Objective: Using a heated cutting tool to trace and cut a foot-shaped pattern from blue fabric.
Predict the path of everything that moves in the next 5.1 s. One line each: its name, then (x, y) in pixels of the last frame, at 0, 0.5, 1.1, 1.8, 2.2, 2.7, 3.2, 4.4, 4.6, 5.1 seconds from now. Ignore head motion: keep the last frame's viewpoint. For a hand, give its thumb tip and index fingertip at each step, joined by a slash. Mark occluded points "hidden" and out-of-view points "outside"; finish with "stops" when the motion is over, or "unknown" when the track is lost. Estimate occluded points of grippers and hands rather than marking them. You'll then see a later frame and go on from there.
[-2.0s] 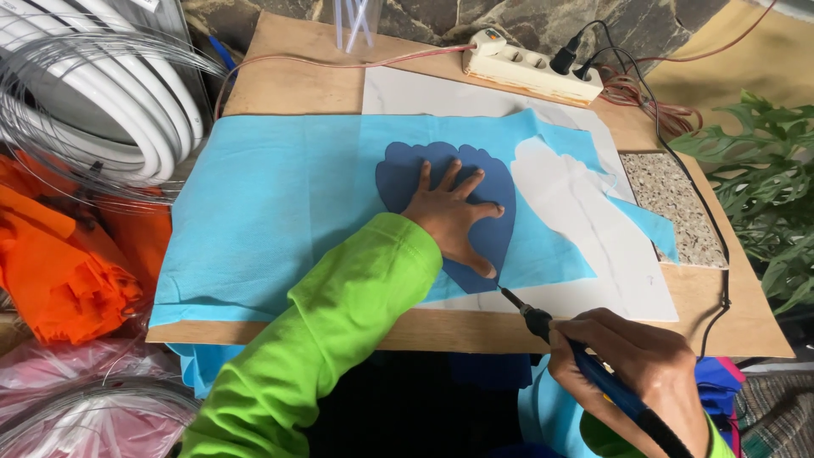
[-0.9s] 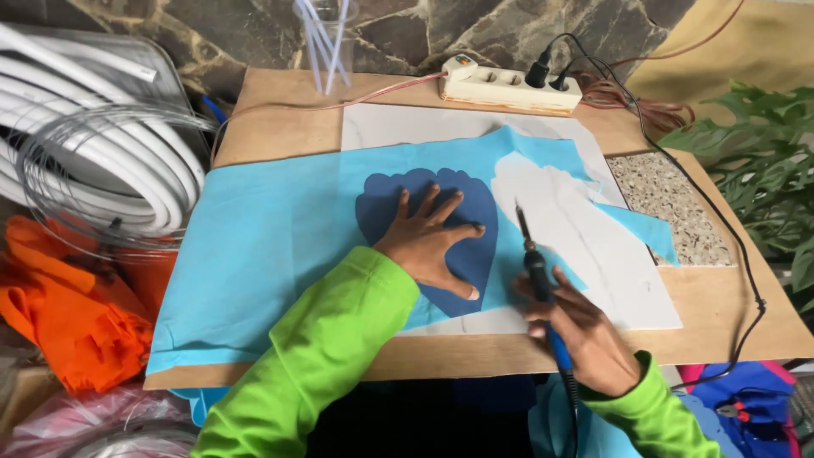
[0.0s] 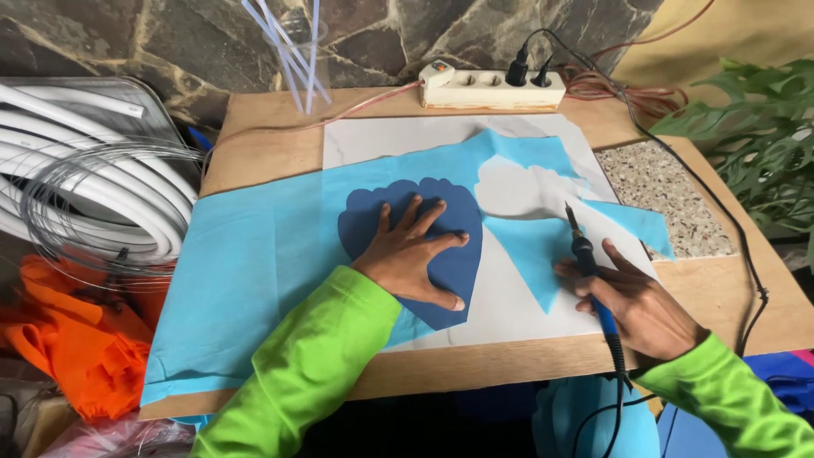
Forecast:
blue and black soldering iron: (594, 282) (521, 244) (551, 226) (556, 156) (555, 157) (552, 158) (555, 161) (554, 192) (554, 196) (561, 200)
left hand: (457, 311)/(467, 241) (460, 281)/(468, 223) (461, 280)/(467, 221) (464, 278)/(467, 220) stops
right hand: (587, 299)/(577, 295) (507, 269)/(514, 256) (533, 253)/(532, 232) (527, 159)/(531, 147) (529, 159)/(534, 155) (524, 158)/(529, 155) (526, 159)/(533, 159) (526, 188)/(527, 189) (525, 191)/(527, 192) (528, 196)/(530, 197)

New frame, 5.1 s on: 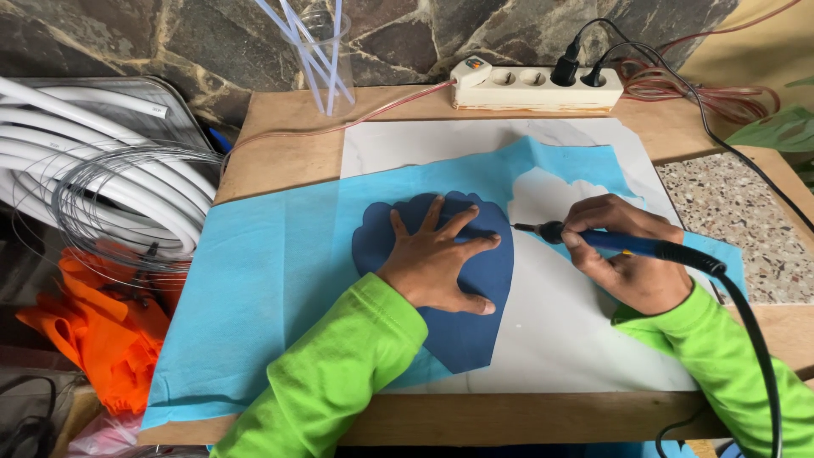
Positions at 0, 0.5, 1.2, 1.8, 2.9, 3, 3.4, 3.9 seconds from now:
blue and black soldering iron: (613, 240) (597, 204) (596, 205) (600, 219) (617, 236) (626, 232) (542, 198) (509, 186)
right hand: (571, 231)/(573, 233) (560, 204)/(567, 193) (557, 201)/(565, 194) (563, 214)/(568, 211) (575, 234)/(579, 225) (584, 228)/(589, 204) (540, 206)/(531, 200) (496, 208)/(496, 193)

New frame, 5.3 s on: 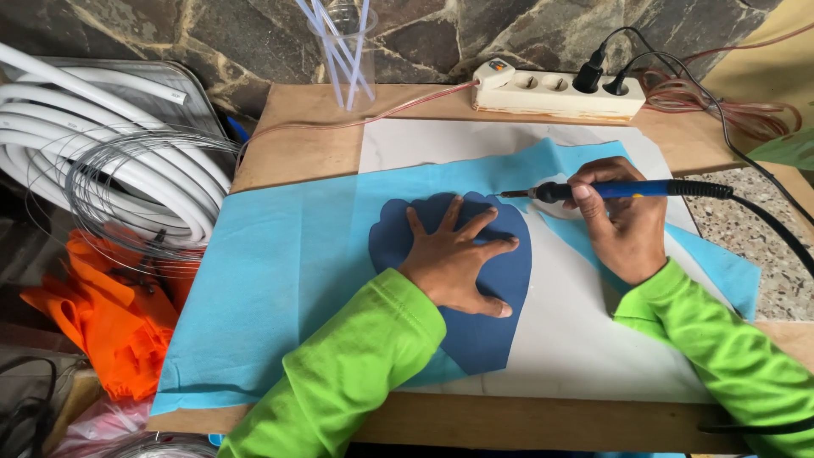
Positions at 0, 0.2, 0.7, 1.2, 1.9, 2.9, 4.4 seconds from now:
blue and black soldering iron: (604, 190) (604, 192) (612, 195) (619, 192) (598, 201) (587, 193) (596, 198)
right hand: (578, 183)/(579, 187) (578, 185)/(577, 189) (581, 188)/(580, 191) (587, 185)/(587, 192) (567, 194)/(568, 192) (553, 187)/(558, 186) (565, 191)/(566, 191)

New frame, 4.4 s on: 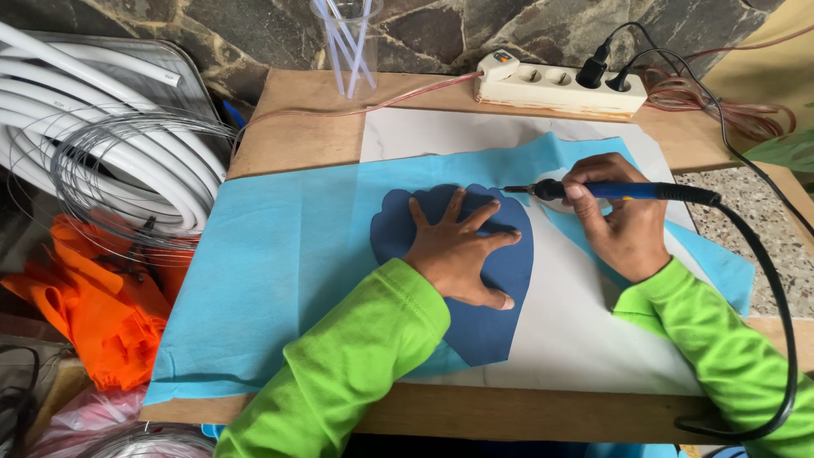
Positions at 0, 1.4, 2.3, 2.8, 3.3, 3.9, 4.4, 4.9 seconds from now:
blue and black soldering iron: (603, 191) (572, 177) (565, 181) (567, 174) (575, 169) (593, 171) (578, 168) (561, 168)
left hand: (510, 309)/(518, 238) (511, 309)/(496, 225) (512, 306)/(496, 226) (512, 302)/(501, 231) (512, 303)/(499, 232) (511, 304)/(498, 232) (515, 305)/(481, 228) (512, 305)/(480, 227)
right hand: (573, 184)/(572, 184) (537, 170)/(540, 169) (527, 175)/(530, 174) (525, 171)/(532, 167) (537, 164)/(542, 164) (555, 166)/(561, 169) (541, 163)/(546, 166) (522, 162)/(528, 168)

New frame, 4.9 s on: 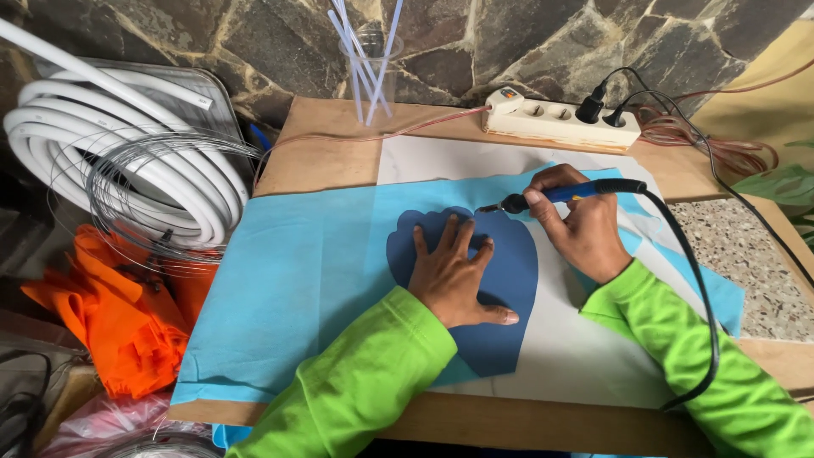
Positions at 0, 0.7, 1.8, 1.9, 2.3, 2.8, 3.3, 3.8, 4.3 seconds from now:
blue and black soldering iron: (563, 193) (549, 191) (522, 188) (520, 188) (514, 190) (517, 183) (532, 178) (546, 185) (569, 195)
right hand: (529, 187)/(533, 192) (516, 189)/(520, 189) (490, 185)/(495, 187) (487, 186)/(493, 188) (479, 189)/(485, 191) (486, 183)/(492, 188) (502, 177)/(507, 183) (517, 186)/(520, 195) (529, 193)/(532, 179)

